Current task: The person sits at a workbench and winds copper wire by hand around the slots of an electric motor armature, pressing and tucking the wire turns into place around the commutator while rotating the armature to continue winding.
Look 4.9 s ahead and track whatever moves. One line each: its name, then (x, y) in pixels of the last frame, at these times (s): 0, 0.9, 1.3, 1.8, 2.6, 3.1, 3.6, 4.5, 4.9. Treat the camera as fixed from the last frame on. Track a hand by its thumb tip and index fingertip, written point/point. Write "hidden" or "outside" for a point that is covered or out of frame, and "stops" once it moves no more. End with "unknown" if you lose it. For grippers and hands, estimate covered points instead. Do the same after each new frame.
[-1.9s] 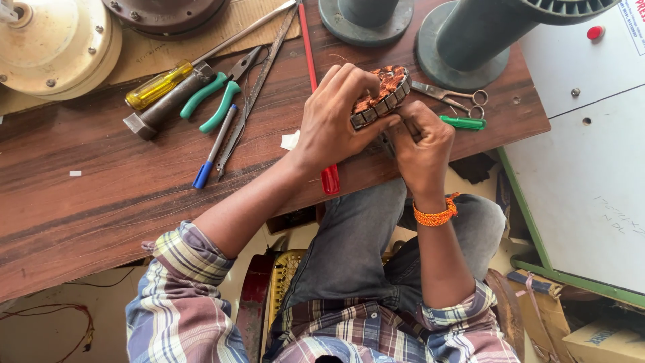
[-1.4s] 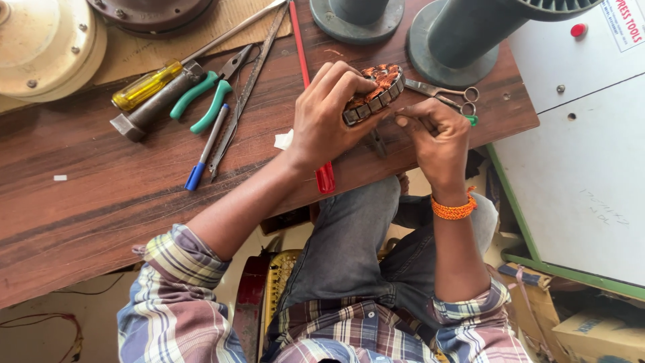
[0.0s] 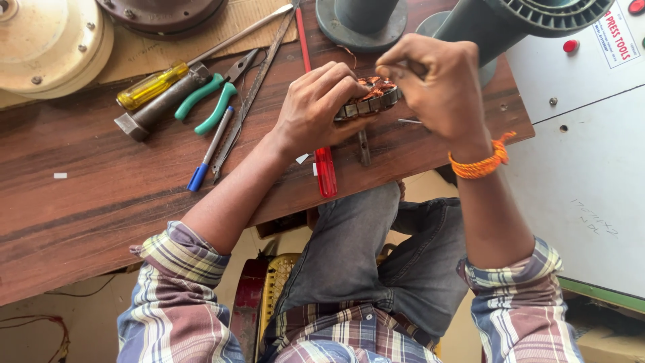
left hand: (371, 116)/(359, 90) (368, 89)/(374, 76) (358, 87)/(369, 77) (365, 95)/(364, 77) (374, 115)/(360, 88) (395, 108)/(362, 87) (372, 83)/(375, 83) (380, 112)/(369, 79) (382, 113)/(370, 78)
right hand: (381, 63)/(382, 61) (367, 86)/(376, 78) (369, 115)/(376, 120) (373, 127)/(369, 122) (402, 82)/(406, 80) (369, 58)/(373, 56) (366, 72)/(372, 65) (403, 111)/(410, 115) (398, 77)/(394, 76)

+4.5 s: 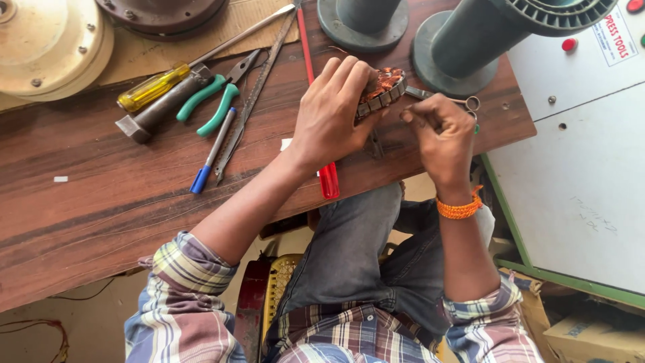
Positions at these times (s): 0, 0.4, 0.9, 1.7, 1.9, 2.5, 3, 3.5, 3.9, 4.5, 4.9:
copper-wound motor armature: (377, 94) (374, 95) (373, 95) (362, 94) (367, 91) (373, 91) (375, 96) (361, 102) (365, 93) (380, 93) (380, 96)
left hand: (381, 112)/(370, 79) (383, 113)/(371, 78) (376, 70)/(356, 58) (358, 89)/(365, 81) (372, 120)/(357, 78) (371, 112)/(363, 79) (380, 74)/(356, 72) (367, 87)/(374, 82) (360, 92)/(367, 77) (385, 111)/(375, 77) (392, 109)/(375, 70)
right hand: (404, 110)/(411, 114) (399, 77)/(395, 76) (371, 57)/(371, 52) (374, 117)/(376, 119) (376, 132)/(371, 127) (412, 66)/(407, 59) (366, 43)/(370, 40) (379, 95)/(389, 87) (373, 118)/(377, 118) (421, 93)/(427, 94) (395, 63)/(395, 62)

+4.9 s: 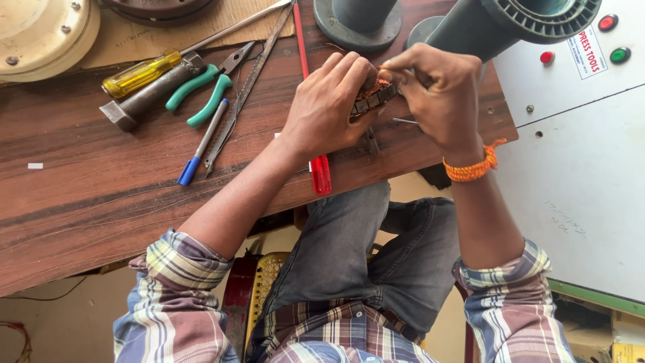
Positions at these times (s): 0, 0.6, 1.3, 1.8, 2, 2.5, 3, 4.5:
copper-wound motor armature: (372, 96) (368, 98) (358, 90) (355, 90) (363, 89) (363, 89) (364, 90) (372, 97)
left hand: (382, 109)/(368, 70) (361, 76)/(367, 66) (353, 80)/(366, 70) (349, 82)/(361, 73) (356, 95)/(357, 74) (364, 107)/(351, 77) (373, 103)/(360, 75) (364, 81)/(355, 40)
right hand: (387, 64)/(388, 63) (355, 53)/(368, 48) (367, 103)/(377, 104) (363, 112)/(369, 110) (358, 116)/(363, 118) (369, 120)/(368, 124) (385, 119)/(390, 118) (371, 59)/(369, 55)

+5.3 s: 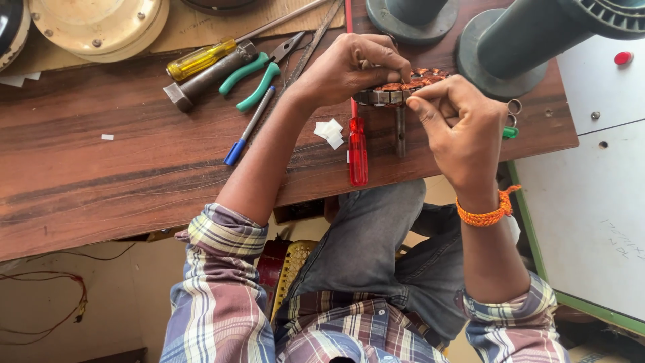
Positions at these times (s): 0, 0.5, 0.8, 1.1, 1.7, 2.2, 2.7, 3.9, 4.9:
copper-wound motor armature: (400, 88) (408, 88) (411, 89) (411, 88) (413, 92) (396, 95) (403, 89) (415, 90) (413, 98)
left hand: (405, 80)/(417, 73) (416, 120)/(407, 61) (415, 110)/(407, 75) (414, 108)/(409, 71) (424, 74)/(402, 57) (410, 83)/(411, 81) (404, 82)/(413, 72) (416, 111)/(422, 72) (424, 77)/(426, 70)
right hand: (412, 96)/(421, 97) (408, 127)/(412, 131) (447, 109)/(448, 115) (454, 85)/(455, 87) (425, 54)/(429, 57) (415, 88)/(427, 88) (406, 112)/(414, 113) (460, 96)/(470, 101) (418, 60)/(435, 53)

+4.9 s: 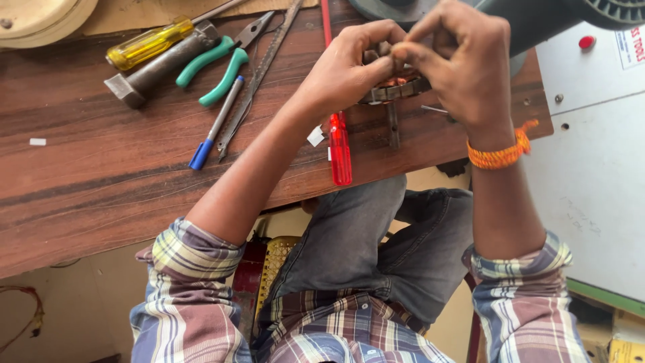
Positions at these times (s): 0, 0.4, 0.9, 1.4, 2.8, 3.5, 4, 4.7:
copper-wound motor armature: (391, 85) (389, 75) (389, 75) (396, 68) (379, 74) (381, 75) (375, 71) (368, 70)
left hand: (402, 62)/(404, 54) (391, 66)/(401, 59) (394, 63)/(398, 59) (408, 81)/(382, 60) (351, 43)/(360, 67) (379, 105)/(390, 54) (359, 98)/(374, 38) (359, 77)/(376, 17)
right hand: (397, 44)/(415, 36) (406, 93)/(416, 96) (401, 100)/(409, 103) (384, 117)/(385, 119) (393, 94)/(388, 98) (387, 98)/(382, 102) (373, 94)/(373, 96) (365, 98)/(364, 99)

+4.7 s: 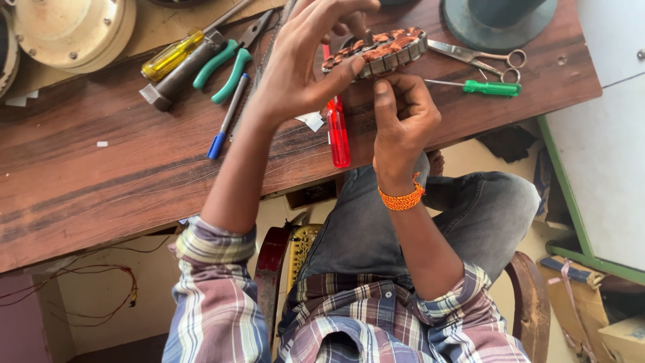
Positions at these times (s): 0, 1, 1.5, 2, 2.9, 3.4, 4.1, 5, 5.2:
copper-wound motor armature: (376, 53) (378, 54) (377, 56) (382, 58) (385, 57) (389, 54) (385, 52) (393, 49) (393, 48)
left hand: (362, 61)/outside (393, 89)/(361, 49) (309, 80)/(333, 68) (289, 102)/(343, 86) (365, 87)/(345, 53) (391, 72)/(368, 39) (373, 72)/(356, 44) (389, 67)/(366, 38) (388, 67)/(367, 37)
right hand: (380, 82)/(381, 83) (428, 93)/(419, 87) (413, 73)/(413, 32) (398, 81)/(400, 42) (400, 72)/(411, 45) (397, 69)/(409, 43) (382, 101)/(388, 82) (431, 90)/(427, 87) (452, 62)/(455, 59)

